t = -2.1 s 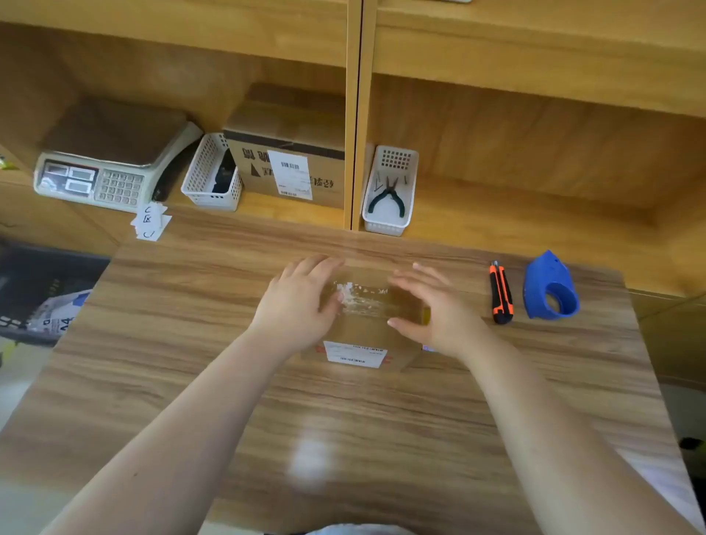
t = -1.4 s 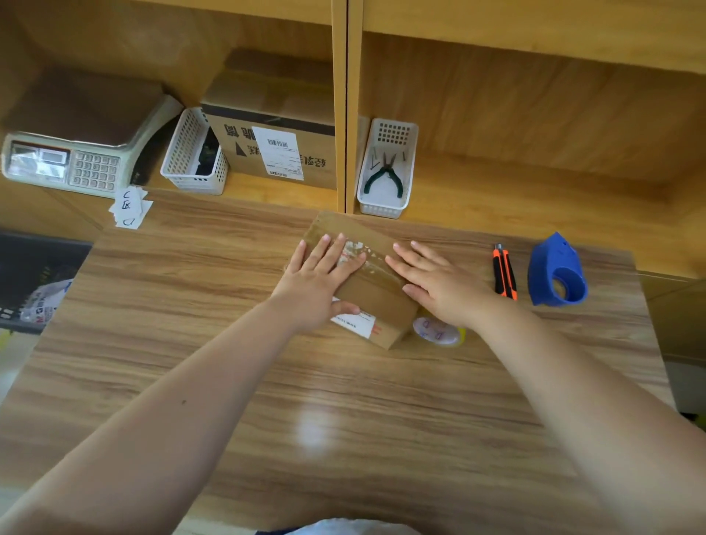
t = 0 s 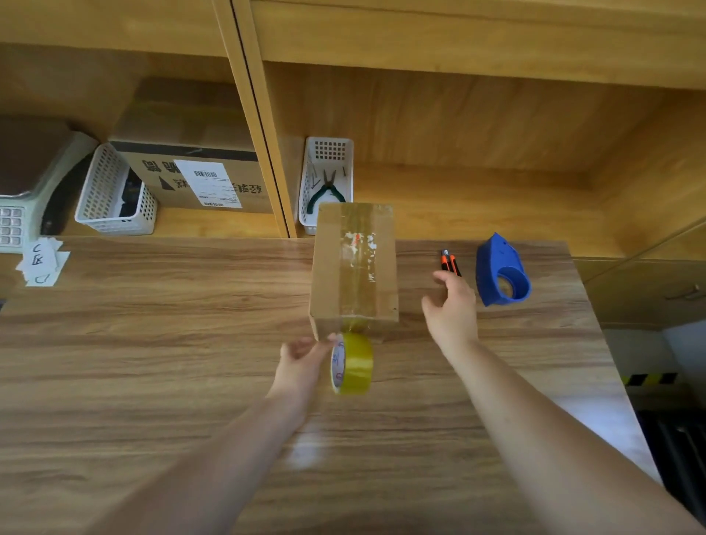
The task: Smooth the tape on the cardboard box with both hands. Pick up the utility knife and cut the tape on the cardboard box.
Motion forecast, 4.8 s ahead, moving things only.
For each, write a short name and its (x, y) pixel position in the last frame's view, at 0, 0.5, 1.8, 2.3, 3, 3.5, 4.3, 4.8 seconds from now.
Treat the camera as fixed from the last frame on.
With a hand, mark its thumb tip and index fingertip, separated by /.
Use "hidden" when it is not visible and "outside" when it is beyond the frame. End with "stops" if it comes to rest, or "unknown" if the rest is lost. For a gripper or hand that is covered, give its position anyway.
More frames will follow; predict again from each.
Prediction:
yellowish clear tape roll: (352, 363) (361, 357) (363, 395) (356, 427) (354, 435) (354, 435) (348, 440) (318, 431)
orange and black utility knife: (451, 270) (455, 277) (458, 308) (428, 380) (422, 402) (414, 402) (428, 426) (411, 449)
left hand: (340, 338)/(322, 342) (366, 348)/(357, 356) (366, 389)/(367, 378) (360, 418)/(364, 407) (360, 423)/(360, 409) (360, 423)/(358, 408) (355, 428)/(352, 412) (325, 453)/(336, 432)
right hand: (427, 294)/(432, 273) (447, 310)/(459, 286) (460, 325)/(449, 315) (435, 379)/(425, 374) (423, 405)/(468, 407) (416, 398)/(460, 399) (431, 421)/(467, 420) (425, 444)/(420, 432)

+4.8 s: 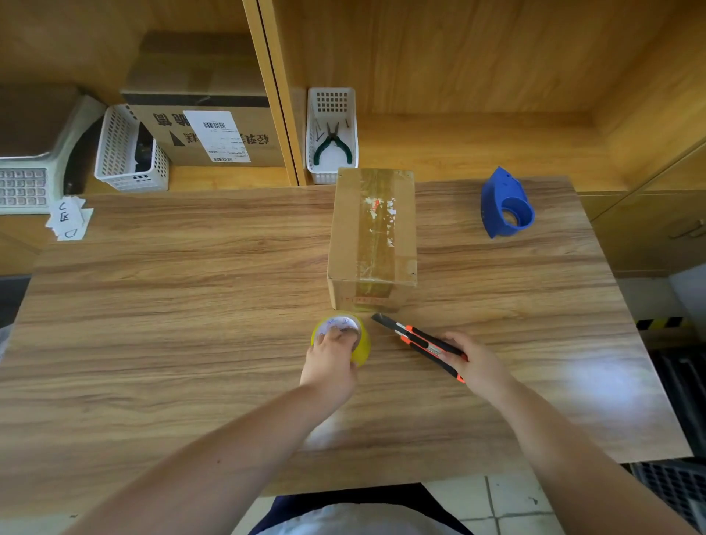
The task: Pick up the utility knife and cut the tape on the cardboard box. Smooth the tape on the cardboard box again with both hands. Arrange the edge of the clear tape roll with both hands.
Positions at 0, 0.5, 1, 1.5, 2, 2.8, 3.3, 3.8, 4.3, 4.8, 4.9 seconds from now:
yellowish clear tape roll: (340, 341) (341, 343) (341, 345) (341, 345) (341, 345) (341, 345) (341, 345) (341, 345) (358, 343) stops
orange and black utility knife: (426, 345) (419, 349) (443, 360) stops
left hand: (347, 362)/(356, 345) (355, 365)/(354, 333) (372, 289)/(359, 230) (374, 280)/(356, 230) (367, 285)/(355, 230) (355, 291)/(362, 226) (355, 361)/(350, 293) (350, 368)/(348, 353) (362, 361)/(356, 354) (355, 358)/(349, 335) (355, 360)/(350, 335)
right hand: (438, 353)/(433, 343) (434, 358)/(439, 351) (368, 305)/(394, 234) (373, 276)/(376, 238) (374, 285)/(377, 238) (376, 296)/(374, 229) (374, 355)/(386, 289) (359, 373)/(368, 324) (361, 354)/(364, 318) (362, 341)/(365, 322) (362, 338)/(367, 319)

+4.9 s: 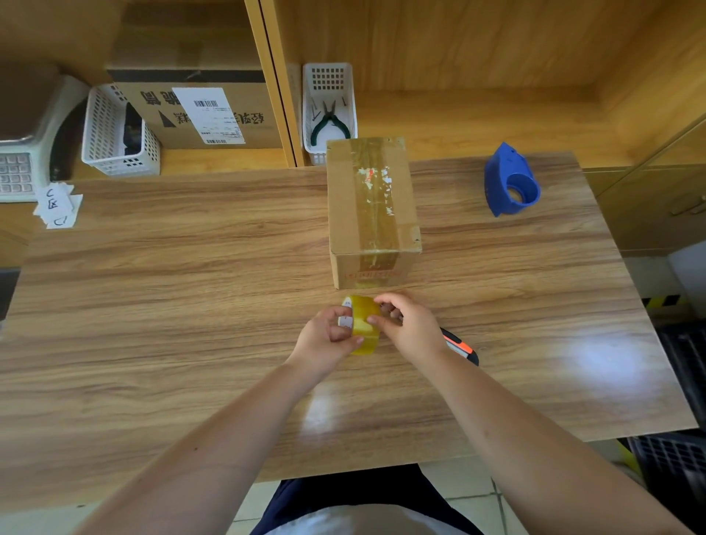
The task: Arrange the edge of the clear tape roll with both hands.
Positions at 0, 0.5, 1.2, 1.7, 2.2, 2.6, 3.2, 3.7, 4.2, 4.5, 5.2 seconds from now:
left hand: (362, 342)/(356, 317) (366, 343)/(356, 320) (368, 339)/(356, 320) (370, 336)/(356, 318) (368, 339)/(356, 319) (368, 335)/(357, 317) (374, 331)/(357, 314) (380, 333)/(363, 316) (379, 337)/(368, 319) (381, 340)/(368, 319) (374, 334)/(368, 323)
right hand: (369, 319)/(373, 300) (368, 317)/(376, 308) (372, 314)/(374, 306) (376, 310)/(377, 305) (370, 314)/(375, 313) (368, 313)/(368, 296) (375, 295)/(378, 301) (387, 304)/(382, 302) (386, 312)/(384, 318) (374, 314)/(381, 298) (381, 310)/(380, 310)

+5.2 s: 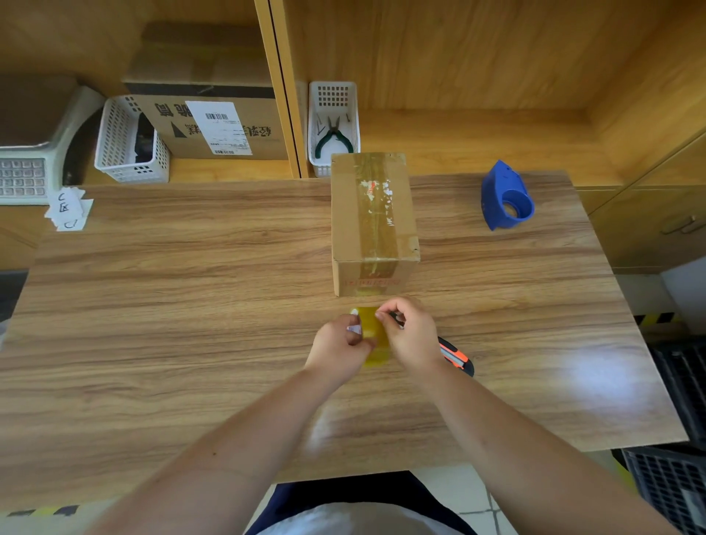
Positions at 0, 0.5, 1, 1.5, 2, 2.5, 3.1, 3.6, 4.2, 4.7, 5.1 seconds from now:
yellowish clear tape roll: (371, 334) (379, 334) (409, 330) (389, 352) (391, 325) (392, 311) (405, 314) (391, 297) (376, 301) (387, 290) (392, 290)
left hand: (373, 339)/(367, 329) (384, 319)/(365, 306) (419, 341)/(404, 285) (412, 325)/(393, 321) (407, 336)/(382, 292) (383, 260)/(383, 267) (389, 224)/(398, 250) (374, 227)/(383, 245) (369, 229)/(377, 249) (405, 252)/(385, 219) (410, 236)/(407, 221)
right hand: (380, 316)/(378, 316) (391, 298)/(386, 299) (422, 268)/(418, 266) (421, 276)/(419, 275) (406, 264)/(403, 260) (405, 245)/(401, 224) (414, 250)/(416, 224) (448, 224)/(448, 215) (388, 249)/(391, 226) (401, 240)/(403, 229) (408, 236)/(412, 227)

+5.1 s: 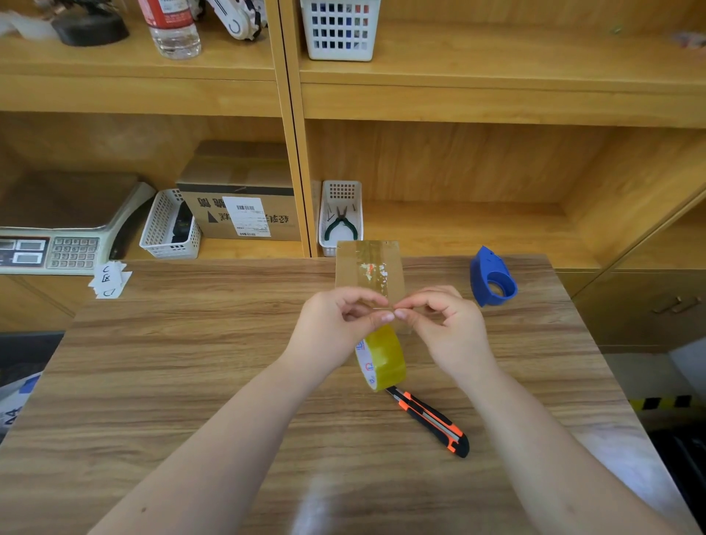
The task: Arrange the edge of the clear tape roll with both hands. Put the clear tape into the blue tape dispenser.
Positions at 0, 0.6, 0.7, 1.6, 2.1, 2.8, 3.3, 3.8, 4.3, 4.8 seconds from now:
yellowish clear tape roll: (379, 357) (384, 341) (385, 338) (395, 334) (385, 331) (377, 337) (364, 344) (404, 305) (503, 292) (557, 273)
left hand: (394, 314)/(391, 301) (393, 338)/(375, 283) (395, 357)/(374, 291) (411, 358)/(373, 282) (401, 368)/(381, 283) (386, 372)/(372, 276) (368, 386)/(368, 271) (411, 344)/(379, 259) (516, 315)/(488, 280) (551, 288)/(538, 261)
right hand: (394, 313)/(395, 306) (390, 304)/(389, 298) (389, 302)/(387, 294) (398, 270)/(398, 270) (388, 293)/(382, 292) (397, 360)/(372, 300) (354, 388)/(364, 295) (397, 342)/(427, 272) (503, 324)/(530, 270) (554, 295)/(597, 245)

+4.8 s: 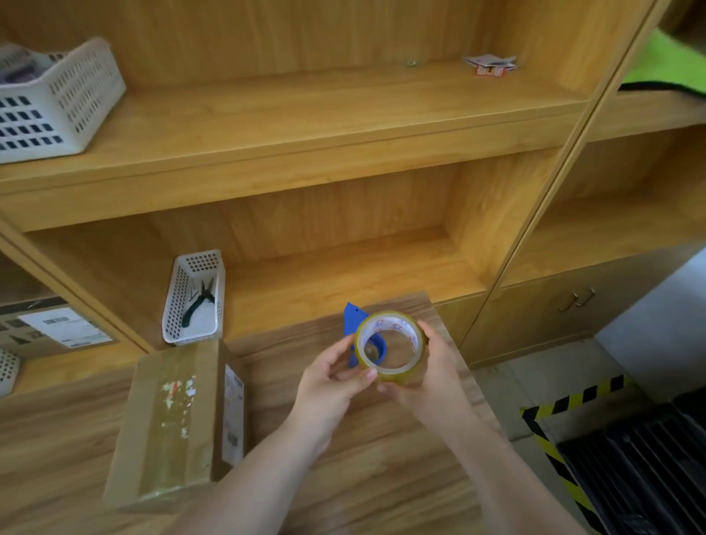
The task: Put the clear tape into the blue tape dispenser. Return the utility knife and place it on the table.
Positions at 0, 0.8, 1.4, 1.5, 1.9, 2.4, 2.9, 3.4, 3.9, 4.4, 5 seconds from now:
yellowish clear tape roll: (390, 345) (417, 320) (412, 329) stops
left hand: (373, 376)/(361, 340) (391, 313)/(397, 314) (394, 298)/(399, 311) (396, 299)/(402, 311) (394, 300)/(398, 308) (364, 336)/(368, 325) (308, 406)/(307, 384) (261, 520)/(255, 477) outside outside outside
right hand: (373, 387)/(405, 317) (407, 340)/(428, 299) (407, 343)/(425, 321) (407, 344)/(425, 324) (414, 348)/(420, 322) (396, 358)/(399, 342) (350, 422)/(356, 401) (297, 508)/(300, 488) outside/(288, 534) outside outside

